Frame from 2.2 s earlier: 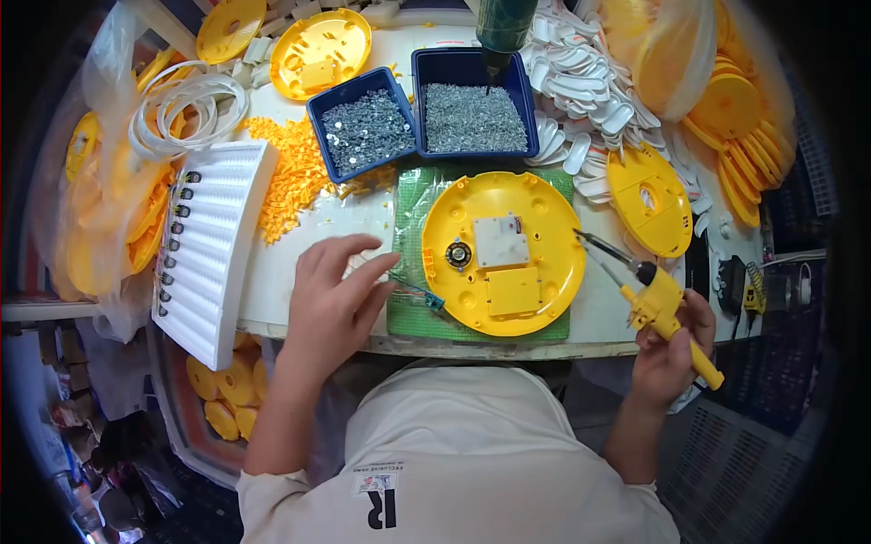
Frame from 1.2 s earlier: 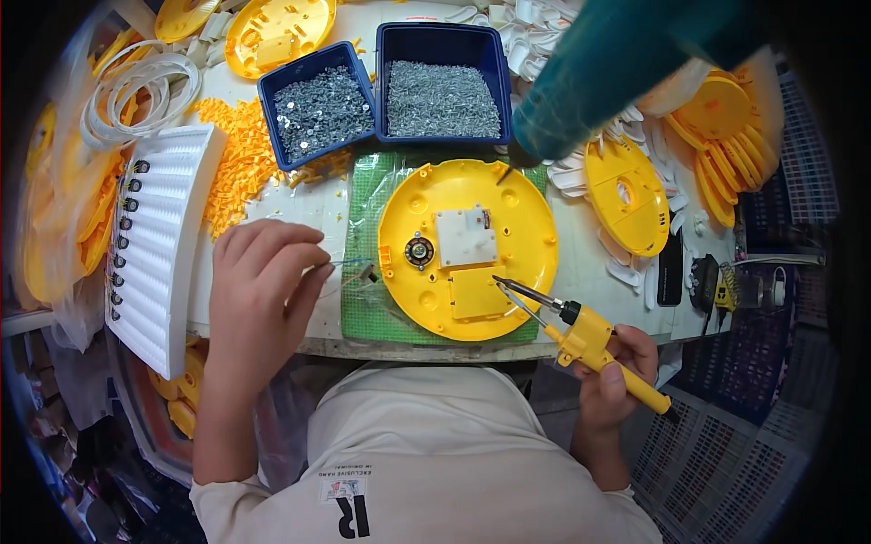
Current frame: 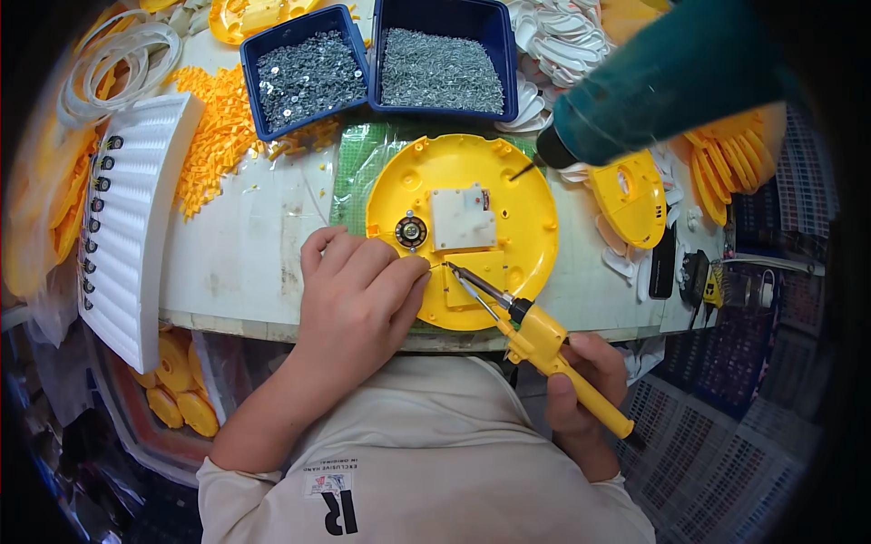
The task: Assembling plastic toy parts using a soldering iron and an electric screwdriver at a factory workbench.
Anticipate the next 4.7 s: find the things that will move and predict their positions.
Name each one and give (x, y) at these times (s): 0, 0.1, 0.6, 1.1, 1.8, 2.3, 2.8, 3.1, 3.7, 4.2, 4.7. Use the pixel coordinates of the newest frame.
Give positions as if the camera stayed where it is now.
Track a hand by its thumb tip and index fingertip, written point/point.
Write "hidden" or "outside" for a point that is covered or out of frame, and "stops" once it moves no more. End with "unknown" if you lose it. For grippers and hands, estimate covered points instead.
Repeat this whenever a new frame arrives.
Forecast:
yellow soldering iron: (539, 339) (532, 337) (524, 340) (526, 341) (543, 338) (558, 335) (574, 336) (591, 344) (567, 360) stops
left hand: (416, 279)/(417, 273) (417, 278)/(416, 273) (418, 278)/(415, 275) (417, 275)/(418, 269) (418, 275)/(414, 276) (371, 291)/(363, 247) (308, 263)/(278, 251) (454, 302)/(454, 291) (480, 304)/(485, 296) stops
right hand: (549, 384)/(575, 337) (540, 384)/(569, 340) (530, 387)/(556, 350) (531, 390)/(557, 347) (548, 384)/(580, 343) (559, 383)/(594, 342) (578, 387)/(610, 344) (595, 390)/(624, 351) (572, 396)/(599, 365) (563, 398)/(593, 363) (567, 394)/(594, 372)

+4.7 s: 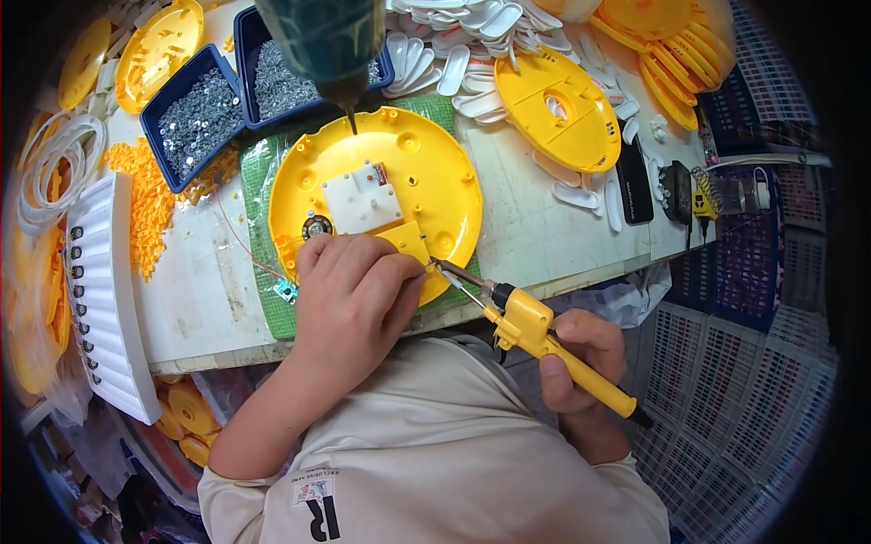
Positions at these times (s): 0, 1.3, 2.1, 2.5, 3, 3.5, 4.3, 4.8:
yellow soldering iron: (525, 322) (552, 312) (552, 246) (516, 155) (553, 182) (529, 198) (476, 229) (467, 229)
yellow round toy base with gearbox: (376, 208) (376, 208) (376, 208) (376, 208) (376, 208) (379, 213) (353, 230) (351, 226)
left hand: (414, 280)/(410, 272) (414, 282)/(410, 274) (410, 290)/(408, 263) (213, 234)/(200, 215) (294, 192)/(286, 177) (370, 205)/(358, 194) (330, 228)/(313, 222) (333, 229)/(313, 221)
right hand: (541, 358)/(566, 328) (566, 359)/(593, 312) (575, 321)/(601, 229) (500, 219)/(501, 174) (585, 213)/(582, 163) (565, 224)/(558, 190) (521, 252)/(511, 220) (514, 252)/(505, 220)

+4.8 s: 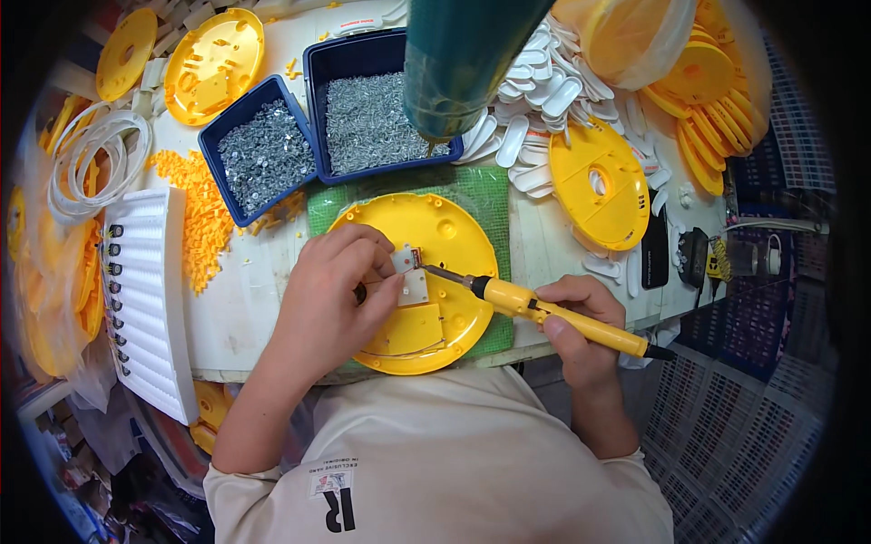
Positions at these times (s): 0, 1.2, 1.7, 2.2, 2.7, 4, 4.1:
yellow soldering iron: (510, 299) (519, 296) (522, 295) (531, 289) (516, 290) stops
left hand: (395, 284)/(380, 276) (391, 281)/(380, 274) (392, 280)/(379, 275) (285, 239)/(273, 226) (361, 251)/(365, 237) (390, 265)/(380, 264) (390, 265)/(380, 264)
right hand: (545, 324)/(542, 294) (550, 322)/(545, 290) (556, 318)/(552, 288) (568, 313)/(561, 281) (552, 317)/(550, 285) (543, 318)/(539, 288) (543, 318)/(541, 287)

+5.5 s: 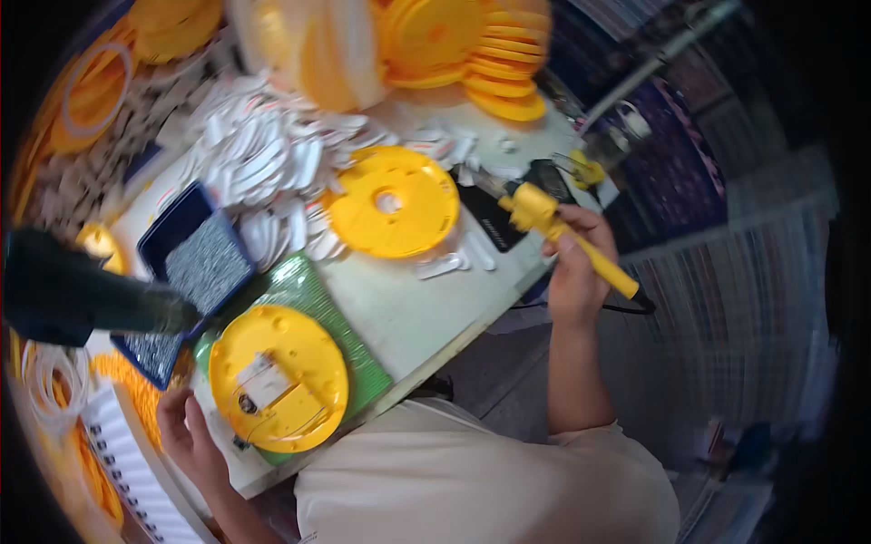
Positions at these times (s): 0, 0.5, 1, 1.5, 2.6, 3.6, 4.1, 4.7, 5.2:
yellow soldering iron: (535, 212) (610, 195) stops
small circuit board with wires: (241, 442) (241, 442) hidden hidden (246, 429) (254, 430) (244, 423) (240, 414) (241, 413)
small yellow switch cap: hidden hidden hidden hidden (229, 428) (257, 427) (245, 424) (252, 411) hidden
left hand: (189, 400)/(183, 389) (189, 403)/(186, 393) (202, 433)/(198, 426) (184, 442)/(175, 438) (224, 430)/(225, 439) (257, 426)/(258, 425) (253, 430)/(238, 418) (243, 414)/(236, 394) (243, 416)/(225, 396)
right hand: (563, 238)/(559, 211) (620, 204)/(616, 198) (506, 252)/(496, 242) (271, 437)/(247, 433) (264, 435)/(239, 422) (269, 433)/(243, 428) (265, 439)/(218, 403) (255, 414)/(236, 400) (295, 384)/(267, 354)

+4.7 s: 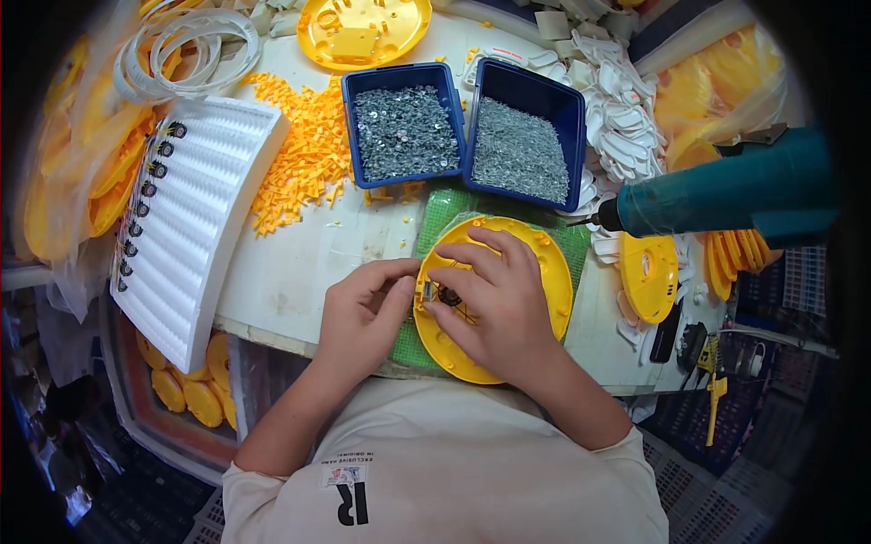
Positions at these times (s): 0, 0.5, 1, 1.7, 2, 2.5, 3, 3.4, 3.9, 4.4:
small circuit board with wires: (427, 291) (426, 290) hidden hidden hidden hidden hidden hidden hidden (448, 292)
yellow round toy base with gearbox: (493, 299) (486, 300) (490, 298) (491, 298) (492, 298) (493, 299) (493, 298) (497, 298) (494, 297) (544, 282)
yellow round cover with center hole: (648, 273) (648, 273) (648, 273) (648, 273) (648, 273) (648, 273) (648, 273) (648, 273) (650, 263) (719, 296)
left hand: (409, 286)/(414, 262) (415, 291)/(431, 261) (402, 289)/(438, 274) (399, 288)/(435, 275) (401, 287)/(438, 274) (403, 288)/(440, 275) (404, 288)/(439, 274) (409, 289)/(443, 275) (395, 284)/(429, 271) (414, 306)/(452, 271)
right hand: (438, 304)/(442, 277) (509, 318)/(516, 273) (560, 247)/(565, 227) (600, 207)/(600, 202) (600, 208)/(602, 202) (619, 201)/(617, 197) (515, 225)/(511, 213) (519, 238)/(520, 222) (619, 291)/(631, 283) (692, 358)/(703, 363)

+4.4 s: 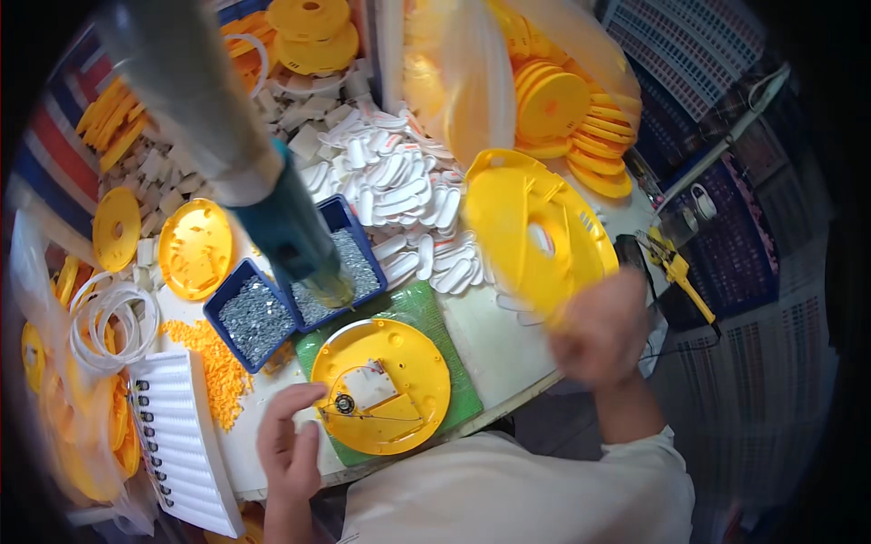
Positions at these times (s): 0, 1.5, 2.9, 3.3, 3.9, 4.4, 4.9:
yellow round cover with center hole: (540, 239) (363, 466) (349, 416) (345, 432) (340, 425) (341, 423) (338, 434)
white plastic ring: hidden hidden (304, 472) (314, 457) (319, 458) (359, 439) (369, 435)
left hand: (311, 429)/(313, 398) (319, 425)/(331, 392) (219, 435)/(212, 433) (277, 392)/(268, 357) (281, 391)/(300, 369) (280, 381)/(302, 362) (262, 392)/(303, 368)
right hand: (553, 316)/(564, 312) (415, 413)/(393, 387) (420, 359)/(399, 349) (414, 378)/(384, 362) (399, 415)/(403, 393) (430, 362)/(433, 357) (419, 364)/(422, 357)

